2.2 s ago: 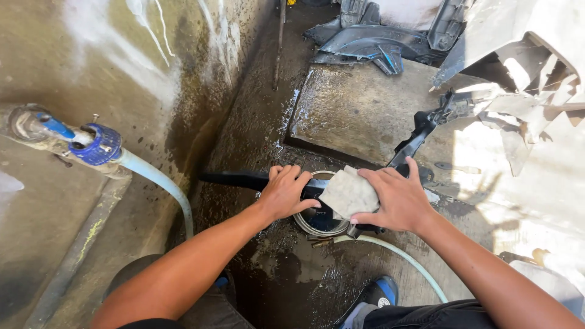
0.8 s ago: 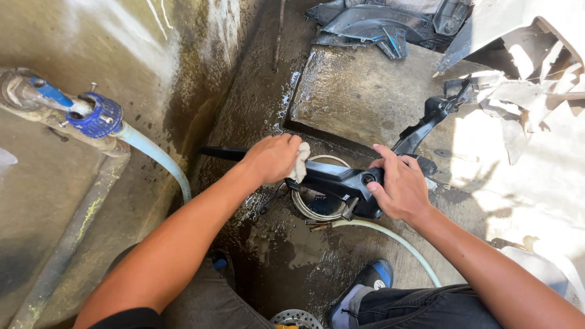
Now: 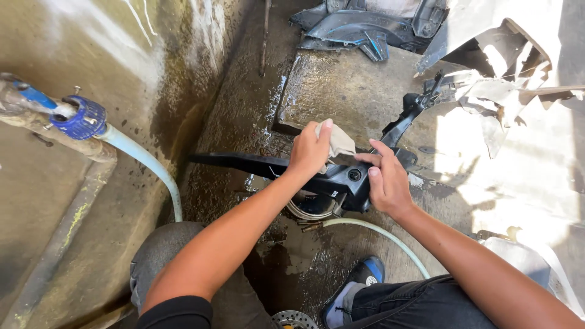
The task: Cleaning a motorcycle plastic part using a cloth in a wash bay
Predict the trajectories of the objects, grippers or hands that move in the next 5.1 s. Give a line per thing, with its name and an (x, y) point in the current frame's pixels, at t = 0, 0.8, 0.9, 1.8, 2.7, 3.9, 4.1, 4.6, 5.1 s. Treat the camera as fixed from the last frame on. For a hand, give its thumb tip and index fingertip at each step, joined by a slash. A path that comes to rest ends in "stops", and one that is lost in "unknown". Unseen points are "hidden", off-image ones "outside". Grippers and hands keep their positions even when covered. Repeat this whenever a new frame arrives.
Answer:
black plastic motorcycle fender: (340, 179) (336, 188) (332, 188) (338, 128) (286, 138) (270, 151) (275, 151) (282, 151) (289, 146)
off-white cleaning cloth: (336, 143) (329, 135) (304, 131) (313, 184) (259, 179) (282, 190) (285, 187) (305, 205) (302, 210)
left hand: (337, 133)/(330, 136) (325, 119)/(323, 129) (302, 115)/(295, 117) (316, 153)/(285, 138) (265, 156)/(259, 157) (252, 150)/(241, 147) (258, 147)/(242, 143) (263, 143)/(249, 141) (269, 135)/(256, 129)
right hand: (375, 170)/(373, 142) (340, 190)/(356, 158) (341, 191)/(349, 176) (334, 165)/(340, 151) (236, 189)/(263, 161) (281, 207)/(277, 179) (287, 202)/(276, 185) (312, 219)/(298, 209) (312, 226)/(306, 221)

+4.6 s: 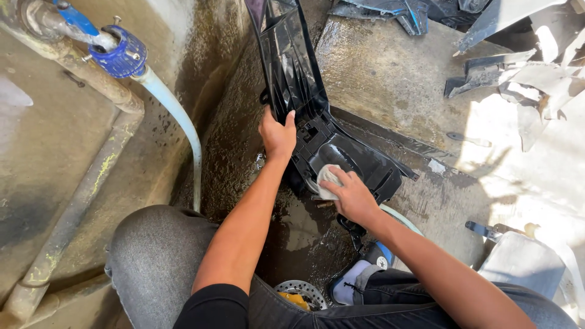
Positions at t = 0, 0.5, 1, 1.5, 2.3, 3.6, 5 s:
black plastic motorcycle fender: (311, 123) (319, 119) (318, 114) (312, 121) stops
off-white cleaning cloth: (328, 181) (325, 185) (337, 187) (333, 207) (353, 188) (339, 141) (363, 179)
left hand: (293, 114)/(278, 110) (300, 106)/(287, 98) (304, 101)/(293, 93) (297, 110)/(287, 102) (294, 109)/(284, 110) (295, 107)/(287, 105) (329, 202)/(346, 166)
right hand: (334, 195)/(320, 184) (334, 201)/(328, 197) (339, 203)/(336, 196) (336, 205)/(318, 202) (361, 194)/(351, 189) (337, 155)/(331, 142) (369, 191)/(356, 184)

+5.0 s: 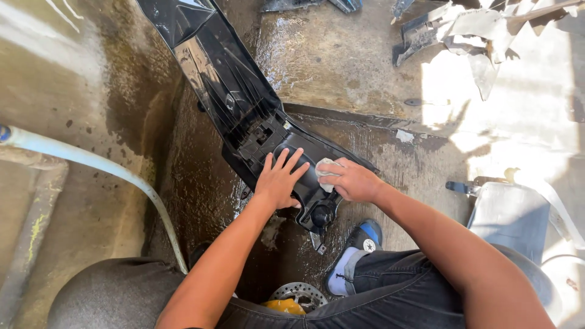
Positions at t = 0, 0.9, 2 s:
off-white cleaning cloth: (326, 174) (320, 141) (341, 172)
right hand: (335, 184)/(321, 180) (323, 146)/(320, 140) (348, 179)/(349, 171)

